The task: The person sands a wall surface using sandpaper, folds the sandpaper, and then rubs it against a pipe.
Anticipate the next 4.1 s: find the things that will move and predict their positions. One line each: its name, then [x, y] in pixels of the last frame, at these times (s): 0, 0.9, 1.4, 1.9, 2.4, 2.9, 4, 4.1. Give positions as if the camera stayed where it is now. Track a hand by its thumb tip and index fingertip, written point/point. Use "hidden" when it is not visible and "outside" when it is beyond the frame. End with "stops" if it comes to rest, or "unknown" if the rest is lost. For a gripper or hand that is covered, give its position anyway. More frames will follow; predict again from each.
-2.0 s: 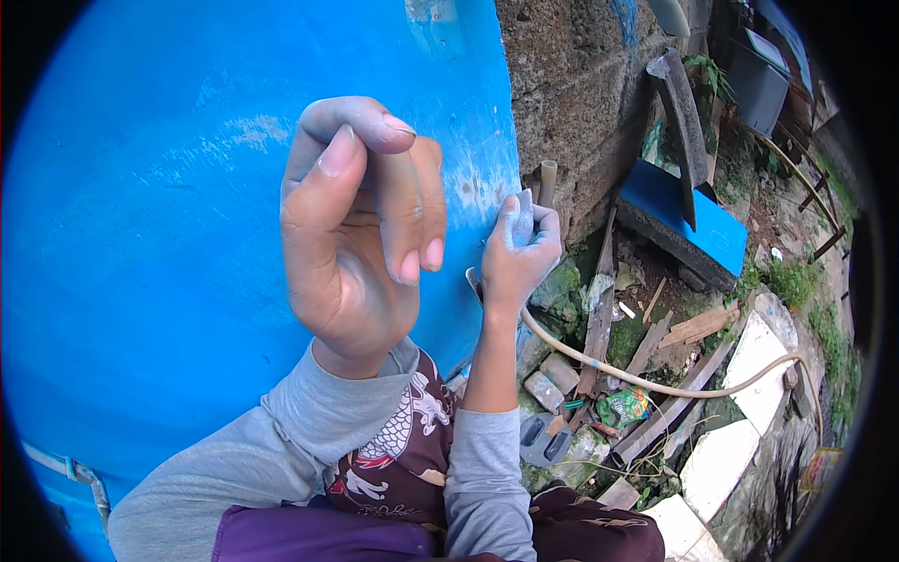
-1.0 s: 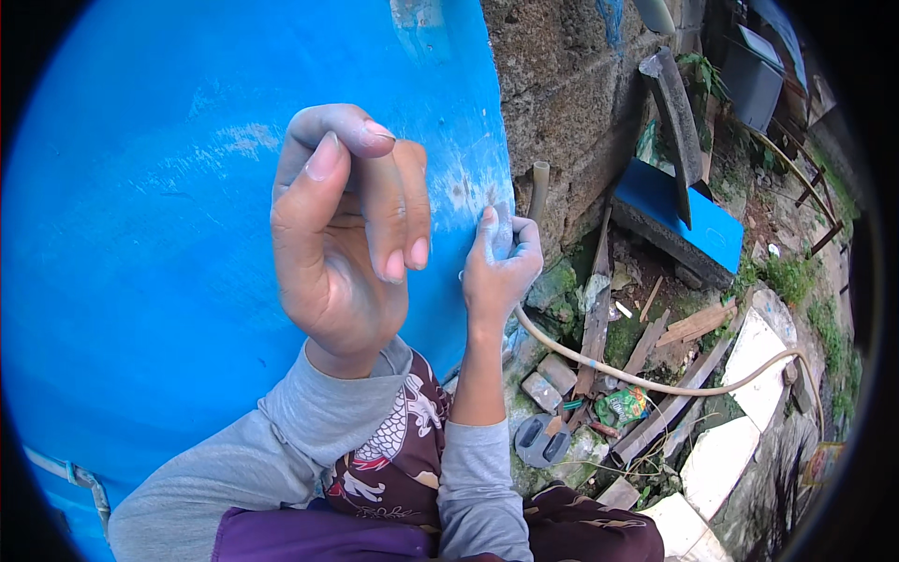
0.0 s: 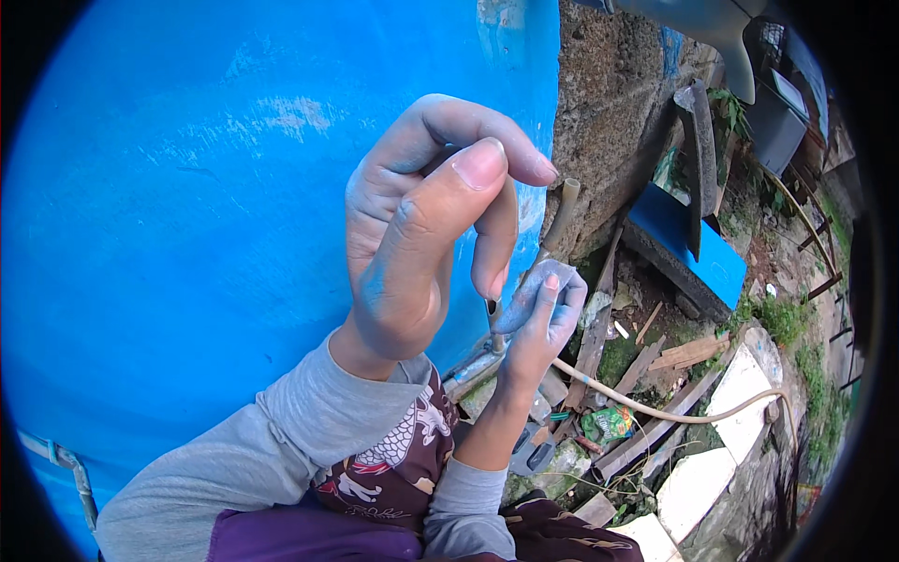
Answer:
folded gray sandpaper: [534, 288] [530, 255] [526, 255] [550, 250] [535, 267] [549, 254] [537, 262] [542, 255]
left hand: [456, 145]/[525, 163] [436, 144]/[502, 169] [432, 168]/[500, 196] [441, 181]/[512, 200] [440, 181]/[509, 196] [443, 179]/[512, 194] [437, 186]/[516, 197] [436, 180]/[520, 191]
right hand: [564, 275]/[553, 274] [526, 247]/[530, 239] [517, 242]/[523, 231] [550, 244]/[550, 237] [522, 247]/[526, 235] [567, 251]/[552, 236] [523, 239]/[533, 231] [527, 231]/[537, 224]

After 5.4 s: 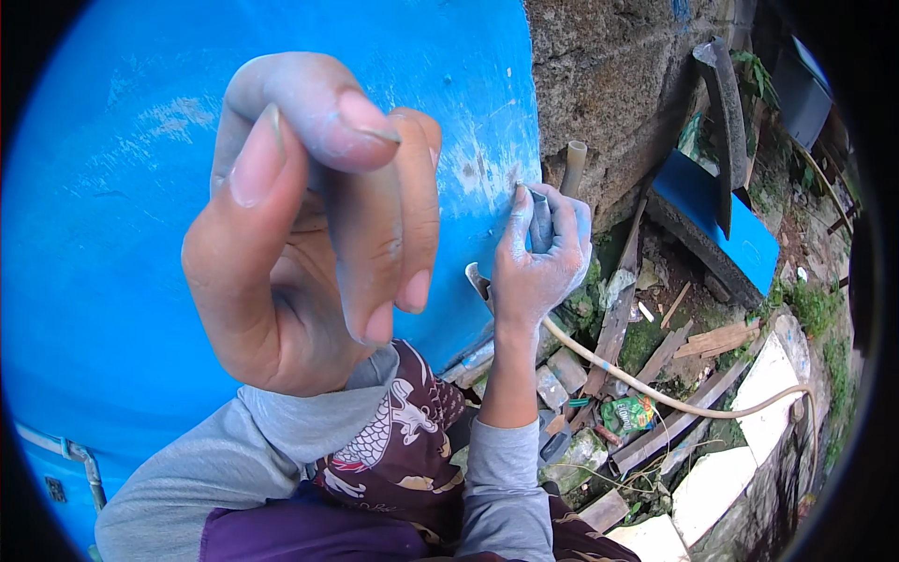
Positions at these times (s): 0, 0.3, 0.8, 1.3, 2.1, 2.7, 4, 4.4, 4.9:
folded gray sandpaper: [539, 225] [540, 221] [527, 231] [549, 211] [520, 237] [521, 235] [537, 225] [523, 236] [553, 211]
left hand: [243, 153]/[361, 152] [239, 146]/[346, 150] [240, 139]/[330, 148] [245, 149]/[352, 173] [254, 146]/[352, 161] [252, 145]/[342, 152] [244, 144]/[348, 163] [240, 141]/[335, 149] [239, 132]/[333, 151]

